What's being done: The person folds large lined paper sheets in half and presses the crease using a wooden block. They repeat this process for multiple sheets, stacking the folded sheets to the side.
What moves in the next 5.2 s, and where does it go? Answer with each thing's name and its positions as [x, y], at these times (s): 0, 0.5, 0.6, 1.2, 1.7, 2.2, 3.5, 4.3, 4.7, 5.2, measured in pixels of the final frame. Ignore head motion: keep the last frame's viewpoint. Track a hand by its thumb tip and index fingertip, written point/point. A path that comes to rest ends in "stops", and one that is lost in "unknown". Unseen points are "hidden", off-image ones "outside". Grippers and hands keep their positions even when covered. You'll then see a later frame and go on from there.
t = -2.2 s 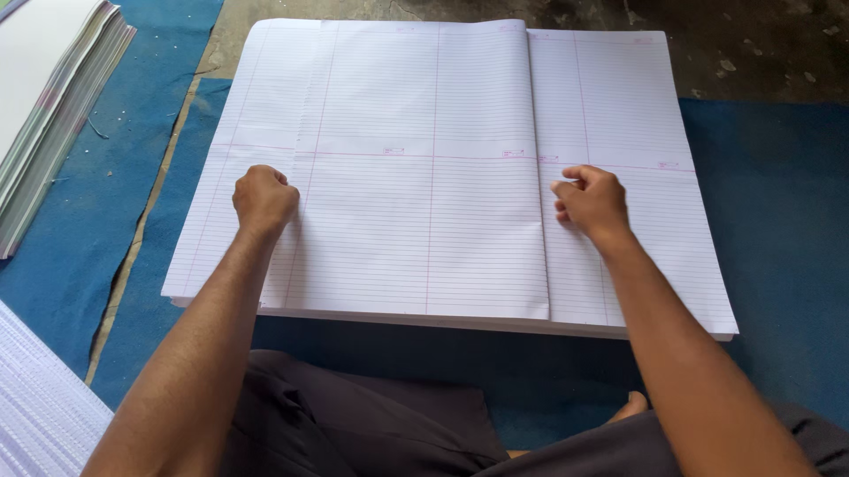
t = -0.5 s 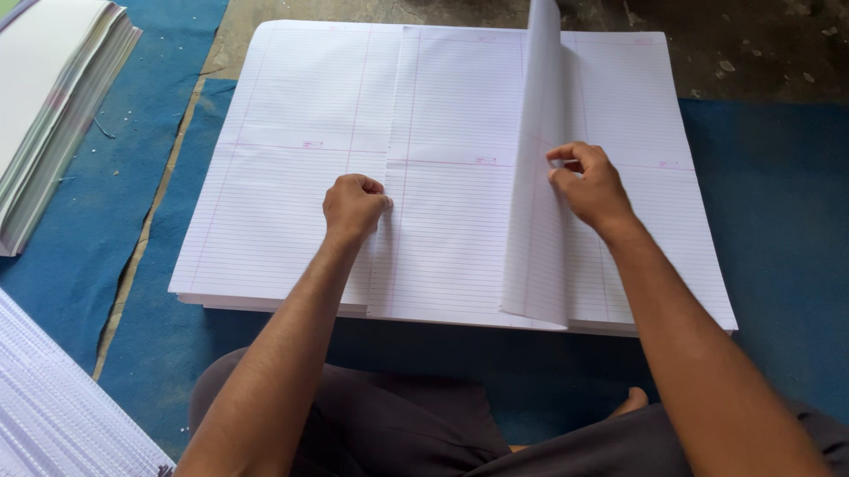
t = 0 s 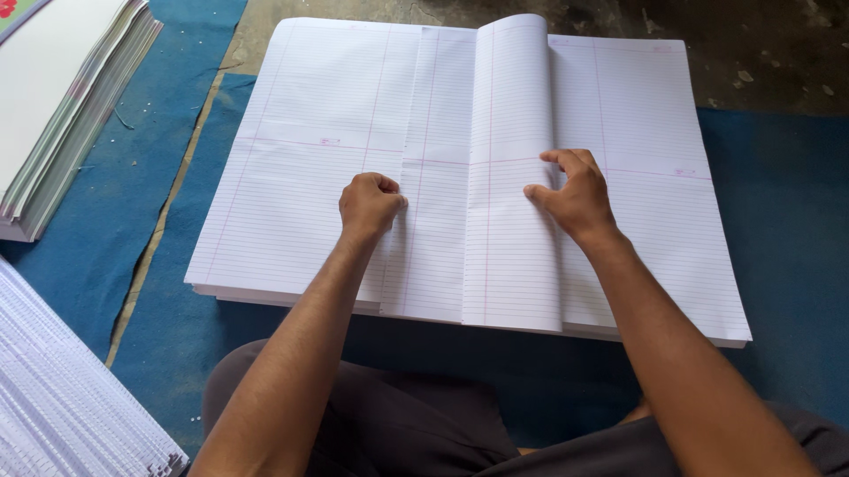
folded lined paper sheets: [494, 172] [480, 170] [478, 171] [465, 171] stops
dark wooden block: hidden hidden hidden hidden hidden hidden hidden [739, 270] [746, 257] [714, 204]
left hand: [402, 202]/[396, 198] [402, 200]/[397, 195] [404, 197]/[398, 192] [407, 193]/[400, 192] [406, 193]/[401, 193] [406, 190]/[401, 195] [440, 218]/[417, 193] [446, 222]/[417, 199] stops
right hand: [525, 191]/[542, 157] [494, 189]/[521, 151] [487, 190]/[513, 151] [464, 192]/[492, 153] [459, 193]/[485, 154] [458, 196]/[483, 157] [749, 263]/[758, 270] [716, 278]/[733, 263] [744, 275]/[757, 263] [731, 230]/[733, 203]

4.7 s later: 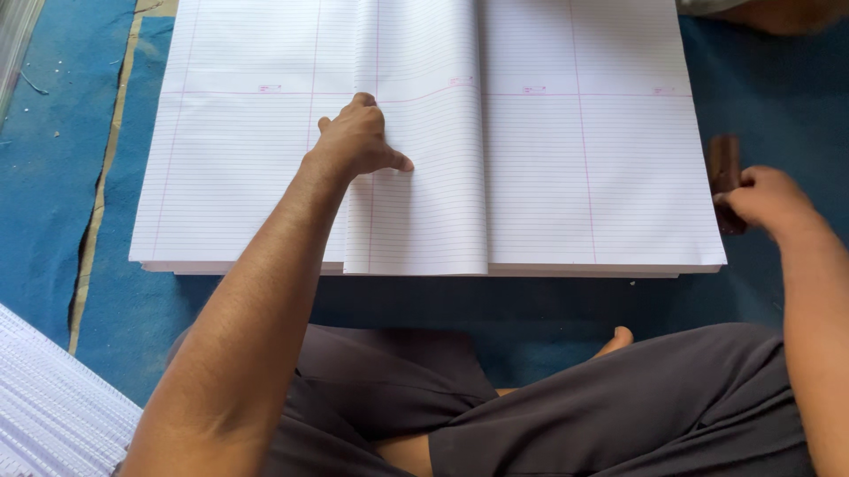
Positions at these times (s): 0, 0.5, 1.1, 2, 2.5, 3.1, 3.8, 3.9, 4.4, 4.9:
dark wooden block: [724, 180] [691, 124] [499, 140] [469, 183] [468, 156] [467, 105] [463, 57] [463, 52] [461, 27] [462, 2]
left hand: [413, 172]/[382, 147] [414, 173]/[383, 141] [411, 175]/[378, 120] [408, 173]/[397, 95] [406, 178]/[403, 104] stops
right hand: [721, 199]/[735, 185] [708, 150]/[710, 122] [526, 160]/[494, 118] [492, 197]/[463, 166] [491, 170]/[464, 140] [489, 120]/[462, 89] [480, 70]/[459, 41] [481, 68]/[460, 38] [480, 42]/[462, 12] [480, 24]/outside

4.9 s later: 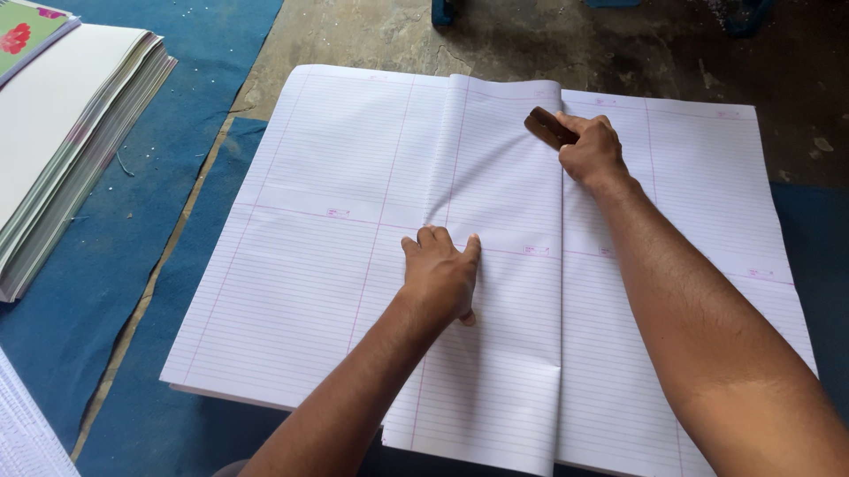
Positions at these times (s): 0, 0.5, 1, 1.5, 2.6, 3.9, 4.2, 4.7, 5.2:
dark wooden block: [553, 131] [553, 103] [553, 93] [555, 119] [566, 222] [564, 328] [565, 346] [564, 377] [570, 453]
left hand: [470, 324]/[473, 235] [464, 322]/[471, 234] [462, 320]/[468, 234] [465, 325]/[470, 234] [473, 328]/[475, 240] [453, 295]/[500, 265] [477, 340]/[498, 266] [492, 366]/[500, 261] [496, 364]/[500, 261]
right hand: [571, 156]/[561, 117] [569, 131]/[564, 89] [568, 122]/[566, 83] [569, 145]/[561, 105] [579, 231]/[559, 190] [577, 322]/[549, 279] [578, 339]/[549, 294] [579, 364]/[545, 322] [579, 430]/[540, 386]

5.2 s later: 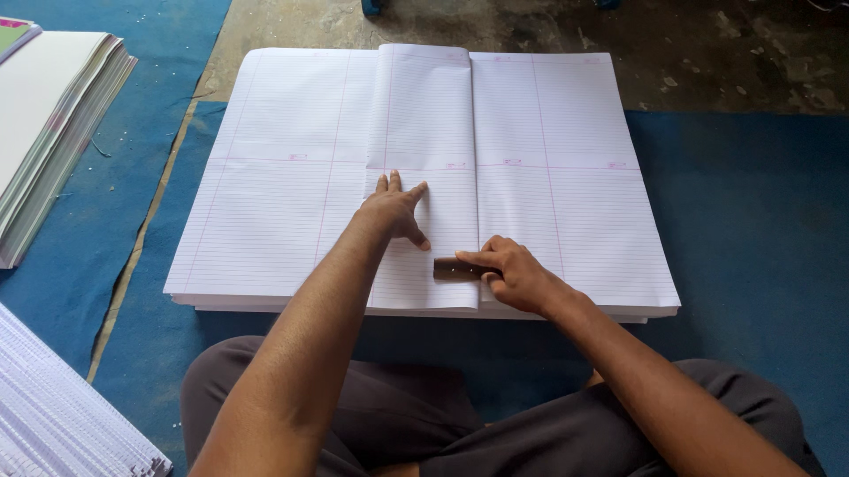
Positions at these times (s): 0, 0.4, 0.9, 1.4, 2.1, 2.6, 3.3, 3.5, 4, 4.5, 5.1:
folded lined paper sheets: [423, 170] [424, 171] [423, 171] [422, 173] [424, 174] [427, 172] [420, 175] [417, 174] [467, 151] [498, 165] [471, 186]
dark wooden block: [467, 270] [470, 292] [476, 290] [636, 201] [684, 271] stops
left hand: [428, 254]/[425, 182] [428, 254]/[425, 182] [428, 256]/[425, 183] [428, 256]/[425, 185] [428, 259]/[426, 190] [475, 224]/[449, 211] [471, 210]/[447, 181] [463, 196]/[445, 171] [481, 140]/[481, 135] [473, 135]/[468, 118] [439, 205]/[419, 190]
right hand: [487, 280]/[457, 256] [492, 296]/[457, 279] [499, 297]/[464, 278] [632, 217]/[631, 183] [691, 270]/[690, 257] [681, 223]/[691, 209] [610, 209]/[616, 191] [591, 206]/[595, 186] [538, 209]/[541, 207] [546, 203]/[526, 217] [505, 244]/[517, 223]

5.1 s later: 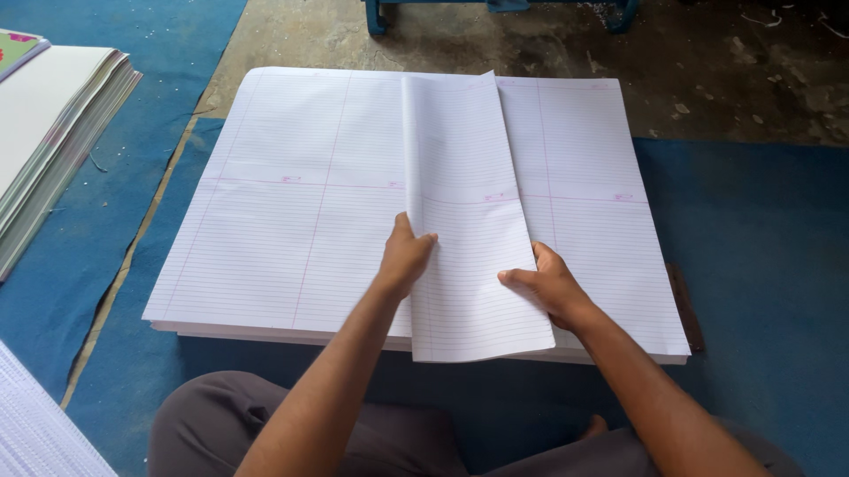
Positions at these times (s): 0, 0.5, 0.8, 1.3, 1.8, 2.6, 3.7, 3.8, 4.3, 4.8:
folded lined paper sheets: [467, 212] [441, 210] [369, 202] [178, 208] outside outside outside outside stops
left hand: [433, 232]/[415, 215] [401, 226]/[381, 195] [317, 224]/[302, 197] [77, 237]/[66, 206] outside outside outside outside outside [175, 262]/[205, 249]
right hand: [499, 273]/[513, 250] [470, 271]/[486, 229] [407, 272]/[427, 221] [224, 286]/[250, 212] outside outside outside outside [60, 316]/[91, 320] [274, 262]/[278, 269]

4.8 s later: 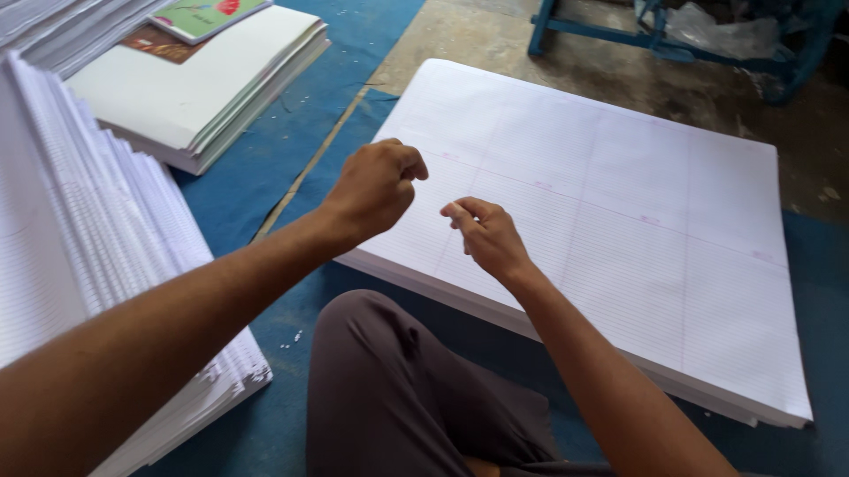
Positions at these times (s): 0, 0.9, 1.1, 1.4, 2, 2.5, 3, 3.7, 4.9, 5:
large flat lined paper sheets: [573, 212] [573, 212] [573, 212] [573, 212] [573, 212] [573, 212] [573, 212] [577, 198] stops
left hand: [400, 180]/[419, 177] [590, 250]/[615, 228] [631, 273]/[652, 246] [691, 300]/[708, 271] [767, 340]/[777, 322] [763, 394]/[767, 366] [766, 398]/[762, 363] [755, 327]/[748, 307] [744, 277]/[721, 268] [745, 277]/[722, 268]
right hand: [450, 207]/[443, 216] [686, 274]/[691, 269] [748, 295]/[761, 289] [792, 330]/[808, 329] [787, 336]/[795, 336] [788, 332]/[796, 341] [796, 336]/[802, 338] [807, 347]/[808, 363] [808, 365]/[817, 390] [804, 362]/[818, 390]

